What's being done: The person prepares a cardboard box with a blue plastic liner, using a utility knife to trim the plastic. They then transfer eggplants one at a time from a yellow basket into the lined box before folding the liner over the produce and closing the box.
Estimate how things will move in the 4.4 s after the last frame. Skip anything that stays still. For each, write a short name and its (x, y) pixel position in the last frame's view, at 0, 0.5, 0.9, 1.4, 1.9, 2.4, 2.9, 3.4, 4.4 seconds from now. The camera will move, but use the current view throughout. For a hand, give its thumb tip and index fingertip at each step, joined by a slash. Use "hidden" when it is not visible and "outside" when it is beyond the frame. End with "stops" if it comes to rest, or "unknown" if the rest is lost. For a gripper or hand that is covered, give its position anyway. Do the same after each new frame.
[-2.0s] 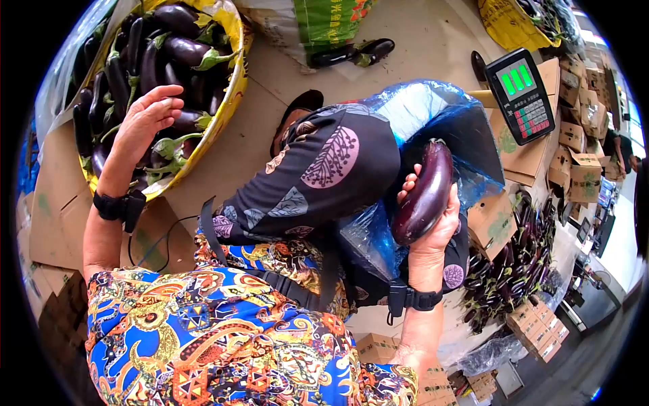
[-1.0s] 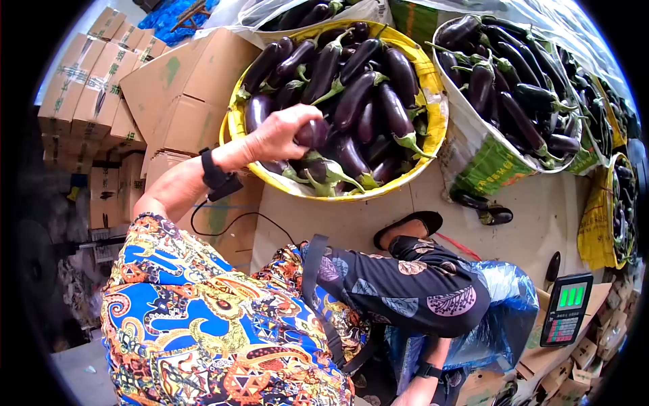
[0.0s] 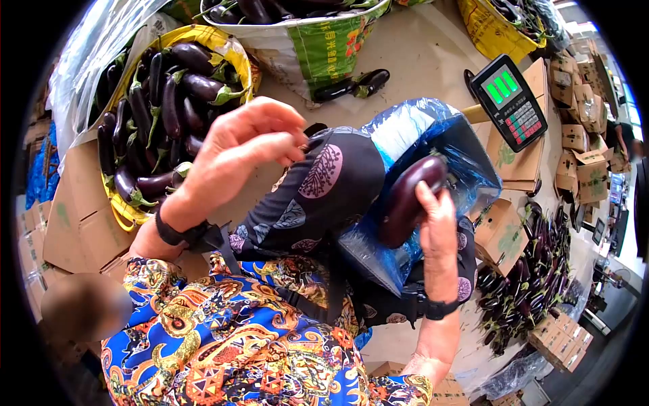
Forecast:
long eggplant with green stem: (140, 112) (140, 112) (138, 107) (128, 120) (316, 69) (431, 198) hidden hidden hidden
slim dark eggplant with long stem: (156, 79) (156, 79) (156, 79) (156, 79) (156, 79) (156, 79) (156, 79) (152, 80) (199, 89)
left hand: (285, 141)/(299, 122) (174, 148)/(177, 139) (142, 113)/(130, 115) (113, 120)/(130, 109) (281, 108)/(310, 43) (381, 110)/(410, 95) (232, 155)/(245, 138) (154, 101)/(142, 97) (179, 119)/(176, 92)
right hand: (422, 185)/(422, 174) (387, 193)/(386, 195) (385, 205)/(382, 206) (394, 211)/(388, 213) (454, 173)/(422, 158) (445, 215)/(432, 194) (384, 176)/(385, 170) (388, 186)/(390, 178) (393, 204)/(390, 199)

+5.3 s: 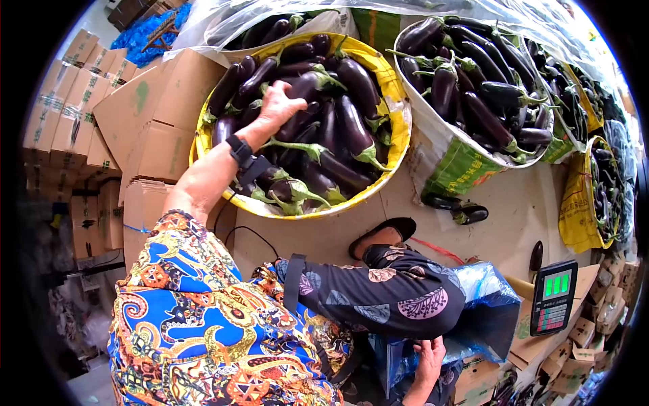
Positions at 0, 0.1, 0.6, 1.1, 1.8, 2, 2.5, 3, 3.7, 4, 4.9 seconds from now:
long eggplant with green stem: (301, 87) (274, 70) (460, 231) (485, 382) (465, 351) (449, 341) (441, 339) (460, 347) (450, 318) (450, 318) hidden
left hand: (303, 103)/(288, 87) (283, 89)/(265, 75) (448, 199)/(456, 185) (469, 343)/(474, 334) (474, 347)/(476, 323) (459, 338)/(463, 314) (446, 342)/(461, 320) (451, 334)/(455, 353) (498, 247)/(508, 244) (423, 196)/(431, 189) (329, 211)/(339, 205)
right hand: (424, 334)/(425, 328) (426, 335)/(426, 329) (454, 340)/(467, 323) (491, 392)/(480, 351) (456, 359)/(462, 355) (460, 360)/(474, 359) (447, 350)/(462, 346) (468, 363)/(461, 348) (448, 327)/(463, 323) (474, 346)/(487, 355) (520, 353)/(520, 353)

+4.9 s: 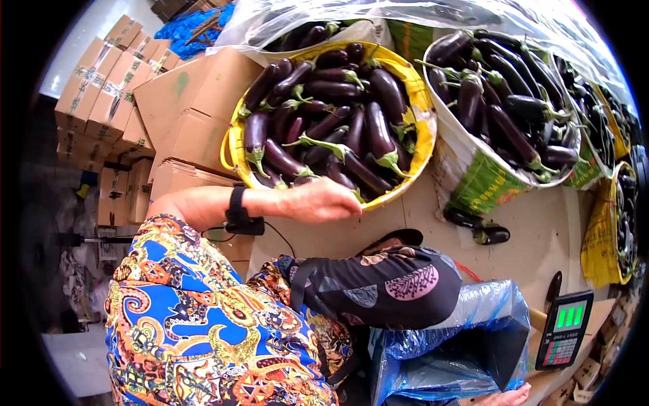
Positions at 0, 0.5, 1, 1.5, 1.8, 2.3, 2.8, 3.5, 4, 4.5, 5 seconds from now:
small purple eggplant: (292, 80) (292, 80) (292, 80) (305, 71) (339, 74) (477, 316) outside hidden hidden hidden hidden
thick purple eggplant: (256, 132) (256, 132) (256, 132) (256, 132) (256, 132) (256, 132) (256, 132) (256, 132) (263, 131) (305, 119) (409, 176)

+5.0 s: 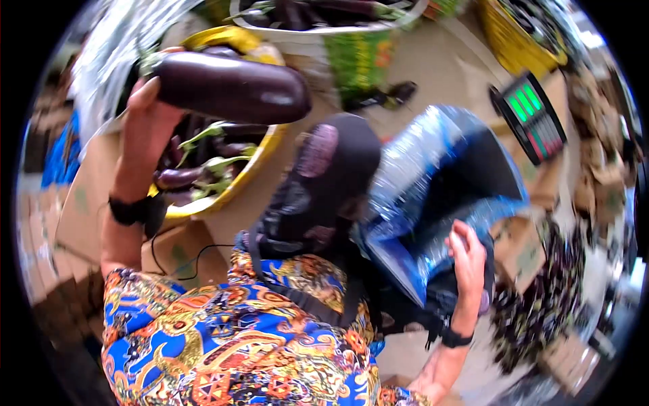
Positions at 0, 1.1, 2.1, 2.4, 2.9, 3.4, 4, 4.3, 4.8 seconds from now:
thick purple eggplant: (229, 88) (436, 223) (442, 219) (489, 194) (445, 189) (436, 202) (471, 210) (443, 221) (441, 233)
left hand: (152, 79)/(186, 52) (421, 229)/(447, 227) (436, 219)/(448, 217) (483, 189)/(502, 169) (468, 170)/(472, 155) (466, 185)/(459, 176) (494, 192)/(487, 180) (386, 10)/(396, 23) (158, 130)/(163, 125)
right hand: (454, 235)/(456, 224) (464, 241)/(473, 231) (455, 252)/(464, 239) (467, 260)/(478, 248) (465, 291)/(467, 292) (453, 236)/(454, 228) (457, 218)/(487, 190) (452, 207)/(450, 193) (450, 206)/(442, 206)

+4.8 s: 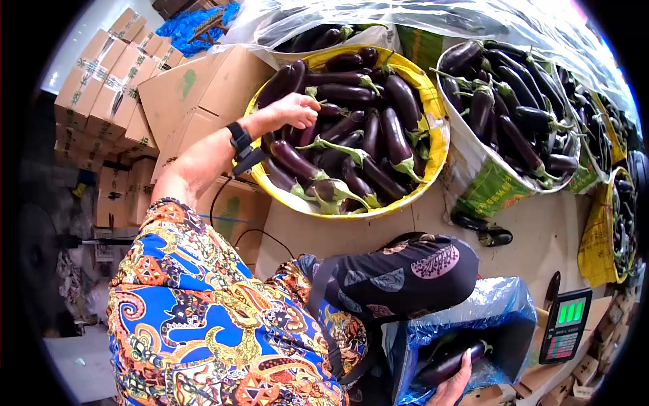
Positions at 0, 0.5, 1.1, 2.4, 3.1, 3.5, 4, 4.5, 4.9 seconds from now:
thick purple eggplant: (449, 365) (448, 369) (468, 358) hidden hidden hidden hidden hidden hidden
curved purple eggplant: (275, 86) (275, 86) (275, 86) (275, 86) (316, 79) (499, 354) (466, 380) (449, 340) (462, 350)
left hand: (318, 114)/(321, 110) (375, 145)/(394, 137) (387, 165)/(400, 161) (340, 108)/(347, 91) (323, 94)/(318, 67) (454, 357)/(479, 371) (424, 354)/(450, 358) (414, 350)/(440, 353) (415, 349)/(441, 352)
right hand: (470, 352)/(463, 347) (469, 354)/(463, 354) (471, 356)/(488, 349) (432, 359)/(448, 347) (448, 351)/(457, 340) (510, 377)/(502, 337) (479, 386)/(486, 371) (458, 329)/(467, 334) (459, 348)/(476, 343)

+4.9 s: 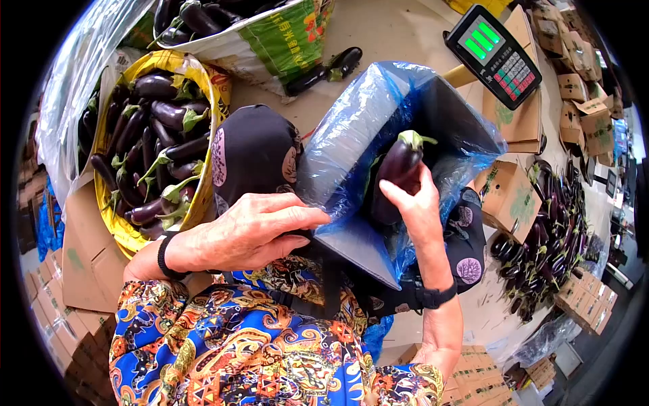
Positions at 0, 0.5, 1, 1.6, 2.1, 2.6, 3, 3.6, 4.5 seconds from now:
curved purple eggplant: (396, 180) (406, 181) (415, 192) (397, 171) (360, 178) (346, 186) hidden hidden hidden
left hand: (301, 243)/(326, 219) (298, 246)/(322, 222) (372, 226)/(404, 191) (383, 167)/(396, 150) (387, 167)/(399, 149) (367, 172)/(373, 153) (348, 173)/(351, 162) (339, 232)/(366, 187) (102, 172)/(109, 170)
right hand: (388, 183)/(409, 158) (406, 198)/(393, 178) (421, 218)/(405, 192) (408, 170)/(404, 153) (359, 192)/(366, 166) (355, 193)/(354, 170) (346, 203)/(358, 181) (348, 188)/(363, 192) (371, 212)/(376, 207)

